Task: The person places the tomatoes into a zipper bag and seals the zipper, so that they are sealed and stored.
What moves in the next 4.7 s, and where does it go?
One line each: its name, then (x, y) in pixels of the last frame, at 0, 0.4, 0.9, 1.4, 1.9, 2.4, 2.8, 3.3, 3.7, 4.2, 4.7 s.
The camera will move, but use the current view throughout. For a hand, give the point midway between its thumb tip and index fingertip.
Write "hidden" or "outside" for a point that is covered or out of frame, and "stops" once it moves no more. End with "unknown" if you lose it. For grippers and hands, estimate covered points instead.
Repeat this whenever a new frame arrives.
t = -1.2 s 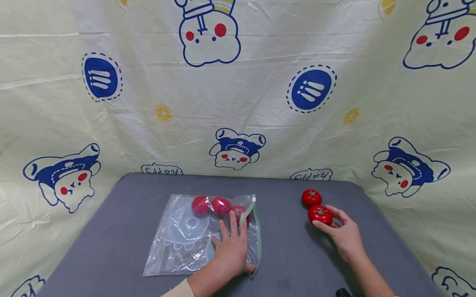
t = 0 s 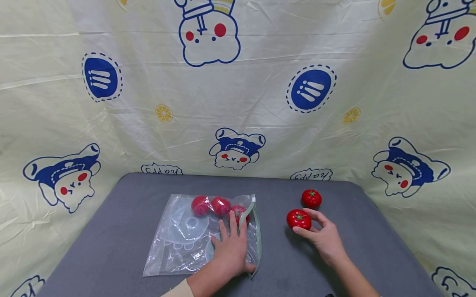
red tomato: (299, 220) (294, 221) (286, 221) (277, 223) (271, 224) (266, 225) (262, 225) (260, 225) (259, 224) (257, 223) (255, 222)
right hand: (306, 215) (301, 215) (293, 216) (285, 218) (279, 220) (274, 221) (271, 222) (269, 221) stops

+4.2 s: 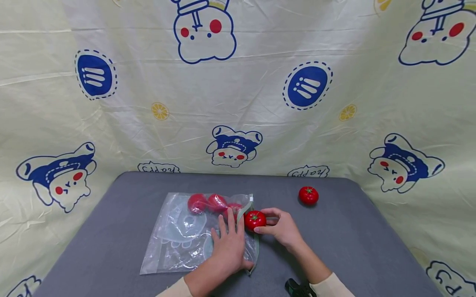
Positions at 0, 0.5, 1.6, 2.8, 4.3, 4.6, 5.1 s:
red tomato: (254, 220) (252, 220) (246, 216) (240, 213) stops
right hand: (266, 218) (263, 217) (259, 216) (258, 213) (289, 200) (298, 195) (311, 188)

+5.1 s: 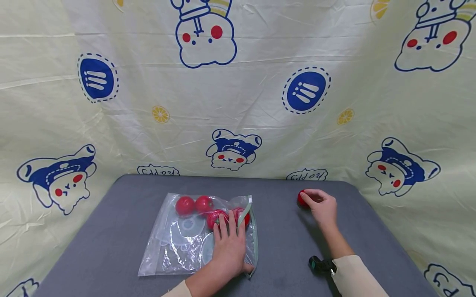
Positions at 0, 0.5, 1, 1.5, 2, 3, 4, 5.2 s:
red tomato: (306, 199) (307, 199) (307, 199) (307, 199) (307, 199) (308, 200) (305, 204) (294, 213)
right hand: (310, 191) (314, 190) (313, 191) (313, 192) (313, 192) (314, 194) (311, 198) (301, 208)

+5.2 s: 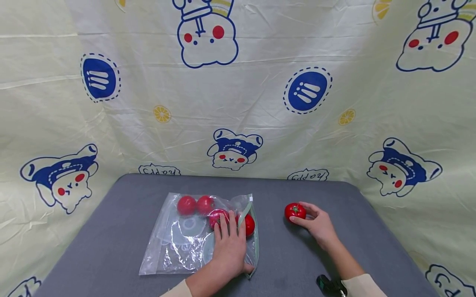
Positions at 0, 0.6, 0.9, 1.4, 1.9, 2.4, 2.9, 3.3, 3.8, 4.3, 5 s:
red tomato: (295, 213) (288, 217) (284, 219) (278, 221) (272, 223) (269, 224) (264, 226) (260, 227) (255, 227) (251, 225) (246, 224)
right hand: (302, 208) (296, 213) (293, 215) (286, 217) (282, 219) (279, 221) (276, 222) (272, 223) (267, 224) (264, 222) (259, 221)

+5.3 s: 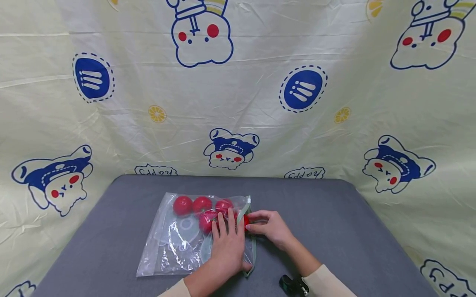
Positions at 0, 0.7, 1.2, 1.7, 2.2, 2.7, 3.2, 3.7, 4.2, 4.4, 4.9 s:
right hand: (255, 220) (255, 219) (256, 218) (260, 217) (264, 218) (264, 225) (264, 237) (264, 249) (263, 255) (261, 259) (260, 260)

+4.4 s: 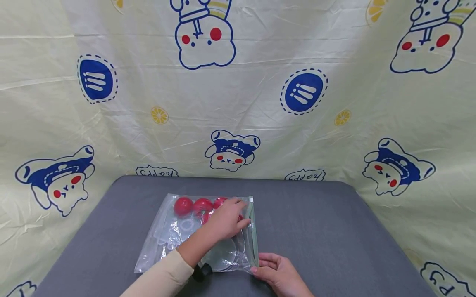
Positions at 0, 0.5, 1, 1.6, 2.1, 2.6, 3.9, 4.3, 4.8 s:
clear zipper bag: (199, 234) (199, 234) (199, 234) (199, 235) (213, 240) (222, 241) (232, 231) (231, 229) (232, 225)
red tomato: (222, 205) hidden hidden hidden (222, 212) (223, 218) (226, 217) (223, 217) (216, 220)
red tomato: (234, 223) (234, 223) (234, 223) (234, 223) (238, 223) (237, 231) (245, 225) stops
left hand: (257, 212) (258, 195) (260, 197) (255, 200) (247, 194) (230, 188) (216, 196) (213, 185) (213, 176)
right hand: (262, 261) (261, 261) (261, 264) (260, 265) (274, 253) (290, 225) (275, 180) stops

